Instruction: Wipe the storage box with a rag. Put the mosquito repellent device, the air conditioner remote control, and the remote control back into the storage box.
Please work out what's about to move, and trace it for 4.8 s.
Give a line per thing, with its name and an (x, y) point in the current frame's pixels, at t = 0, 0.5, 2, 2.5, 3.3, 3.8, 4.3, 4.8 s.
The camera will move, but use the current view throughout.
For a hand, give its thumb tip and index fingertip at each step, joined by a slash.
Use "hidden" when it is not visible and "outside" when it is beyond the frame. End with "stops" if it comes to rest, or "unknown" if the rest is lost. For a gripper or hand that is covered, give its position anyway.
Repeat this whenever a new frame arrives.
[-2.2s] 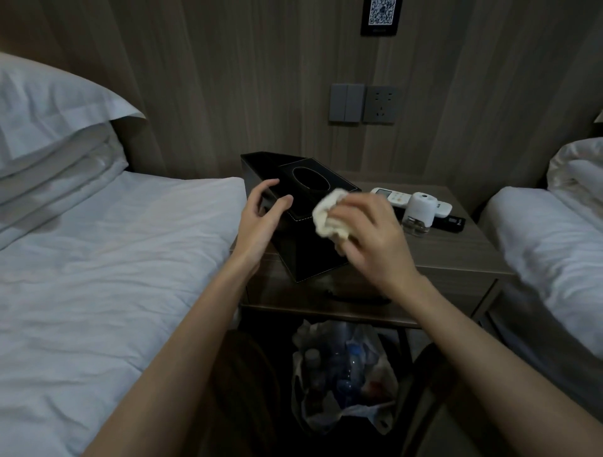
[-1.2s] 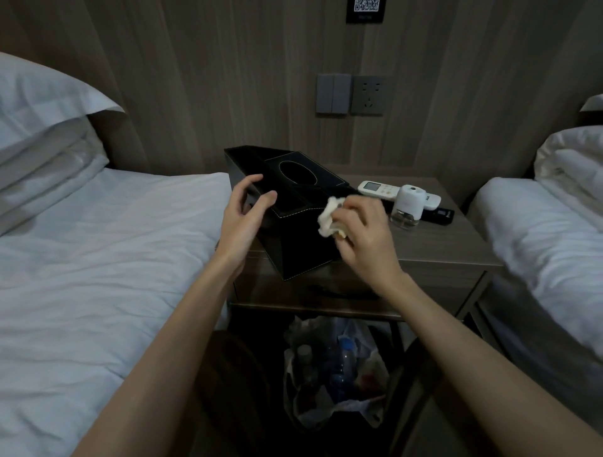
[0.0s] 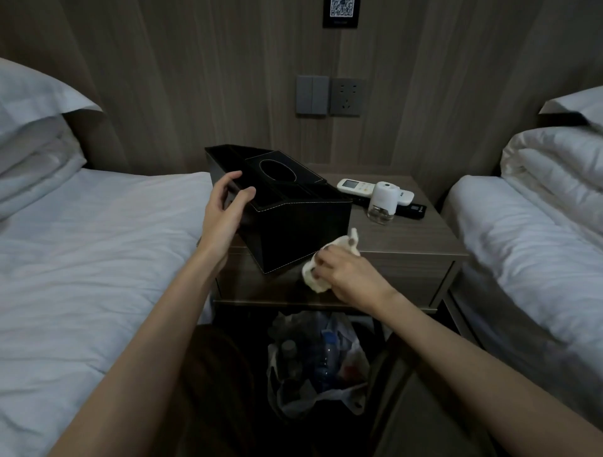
black leather storage box: (280, 204) (282, 205) (237, 198) (231, 198) (263, 165) (267, 163) (269, 163) (269, 172)
cream polka-dot rag: (328, 262) (398, 206) (399, 221) stops
white plug-in mosquito repellent device: (383, 202) (383, 202) (383, 202) (383, 202) (383, 202) (381, 197) (379, 193) (327, 138)
left hand: (252, 189)/(246, 173) (253, 185)/(244, 168) (177, 218)/(177, 176) (226, 203)/(164, 181) (249, 165)/(207, 146) (264, 171)/(217, 152) (262, 173)/(219, 156) (249, 182)/(212, 157)
right hand: (329, 283)/(318, 276) (410, 224)/(402, 200) (262, 240)/(240, 201) (258, 236)/(250, 217) (275, 193)/(269, 176) (329, 173)/(320, 156) (381, 199)/(377, 182) (331, 140)/(332, 122)

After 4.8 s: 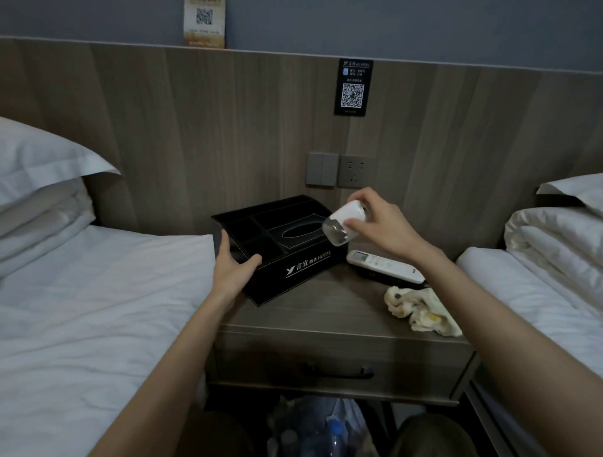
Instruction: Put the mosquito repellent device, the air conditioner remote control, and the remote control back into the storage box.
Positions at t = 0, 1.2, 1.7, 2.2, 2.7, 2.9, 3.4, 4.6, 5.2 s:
black leather storage box: (281, 246) (270, 252) (267, 250) (266, 246) (273, 248) (278, 249) (281, 250) (288, 252) (288, 252)
white plug-in mosquito repellent device: (344, 222) (265, 197) (261, 199) (258, 202) (264, 201) stops
white air conditioner remote: (385, 267) (385, 267) (385, 267) (385, 267) (385, 267) (385, 267) (375, 265) (257, 199) (230, 190)
black remote control: (388, 281) (388, 281) (388, 281) (388, 281) (388, 281) (388, 281) (388, 281) (388, 281) (406, 281)
left hand: (260, 257)/(224, 229) (257, 264)/(222, 236) (256, 266)/(222, 239) (255, 264)/(221, 236) (255, 262)/(221, 234) (253, 261)/(224, 233) (251, 261)/(224, 234) (236, 182)/(232, 173) (223, 171)/(220, 158)
right hand: (346, 222)/(347, 205) (261, 181)/(278, 181) (251, 176)/(273, 188) (241, 195)/(263, 189) (299, 215)/(302, 194) (347, 244)/(353, 219) (371, 276)/(367, 252) (310, 224)/(313, 203) (374, 282)/(377, 269)

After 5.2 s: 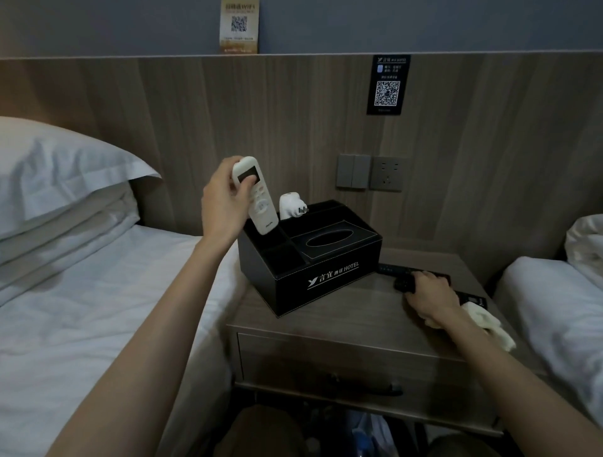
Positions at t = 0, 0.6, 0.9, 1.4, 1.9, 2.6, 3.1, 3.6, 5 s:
black leather storage box: (310, 256) (310, 256) (310, 256) (310, 256) (310, 256) (310, 256) (310, 256) (310, 256) (297, 261)
white air conditioner remote: (255, 195) (262, 224) (263, 226) (260, 219) stops
black remote control: (443, 293) (434, 294) (413, 285) (351, 226) (286, 211) (269, 237) (282, 244) (281, 248) (289, 202)
black remote control: (411, 273) (411, 273) (411, 273) (411, 273) (411, 273) (411, 273) (407, 267) (390, 251) (283, 242)
left hand: (250, 176)/(247, 164) (264, 217)/(261, 203) (266, 221)/(249, 195) (326, 224)/(320, 207) (276, 196)/(274, 188) (266, 209)/(265, 202) (274, 228)/(273, 220) (276, 225)/(275, 215) (262, 265)/(255, 238)
right hand: (407, 293)/(411, 279) (407, 296)/(408, 284) (401, 294)/(398, 269) (344, 245)/(354, 212) (284, 236)/(295, 183) (372, 238)/(373, 215) (398, 278)/(396, 265) (384, 263)/(387, 243) (276, 254)/(291, 210)

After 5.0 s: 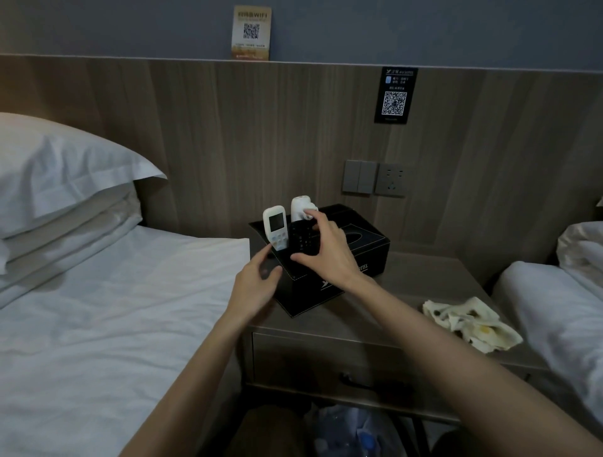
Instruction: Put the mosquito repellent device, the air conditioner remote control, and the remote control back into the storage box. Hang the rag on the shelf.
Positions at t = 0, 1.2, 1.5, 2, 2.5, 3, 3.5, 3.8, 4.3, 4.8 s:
black leather storage box: (318, 261) (329, 257) (341, 256) (335, 240) (335, 229) stops
cream polka-dot rag: (472, 324) (472, 324) (472, 324) (472, 324) (472, 324) (472, 324) (472, 324) (472, 324) (459, 322) (430, 324)
black remote control: (310, 242) (303, 213) stops
left hand: (279, 265)/(270, 239) (293, 283)/(298, 267) (277, 272)/(287, 262) (268, 249)/(279, 242) (275, 236)/(284, 229) (275, 233)/(283, 226) (312, 227)/(307, 203) (368, 253)/(366, 225) (422, 320)/(417, 281) (428, 301)/(410, 289)
right hand: (292, 255)/(307, 213) (344, 274)/(350, 247) (351, 283)/(352, 252) (367, 267)/(344, 232) (357, 250)/(341, 222) (349, 248)/(340, 220) (383, 260)/(377, 229) (442, 288)/(438, 259) (458, 308)/(455, 301) (455, 290)/(445, 285)

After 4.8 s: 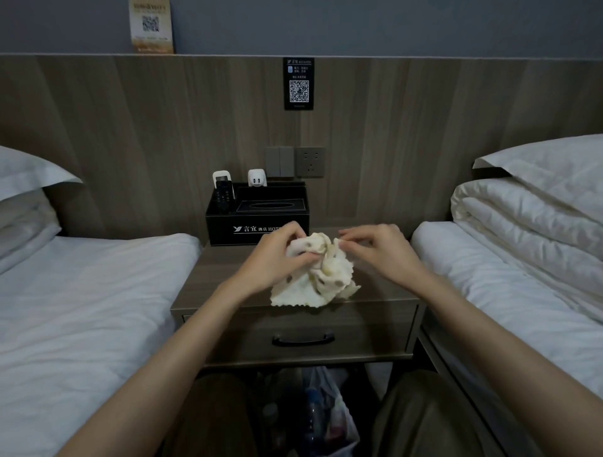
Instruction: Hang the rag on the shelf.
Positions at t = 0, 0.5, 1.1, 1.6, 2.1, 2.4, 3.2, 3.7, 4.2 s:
cream polka-dot rag: (316, 271) (307, 273) (289, 311) (285, 302) (284, 278) (283, 267) (296, 128) (303, 77) (305, 42)
left hand: (319, 255)/(305, 248) (254, 234)/(247, 243) (240, 247)/(236, 254) (245, 285)/(253, 248) (238, 255)/(237, 239) (232, 243)/(226, 243) (250, 93)/(241, 98) (261, 46)/(261, 52) (280, 29)/(279, 33)
right hand: (340, 243)/(335, 242) (362, 191)/(356, 198) (340, 241)/(357, 236) (334, 277)/(335, 227) (334, 261)/(328, 241) (342, 235)/(338, 232) (360, 91)/(357, 92) (358, 50)/(354, 54) (335, 31)/(340, 30)

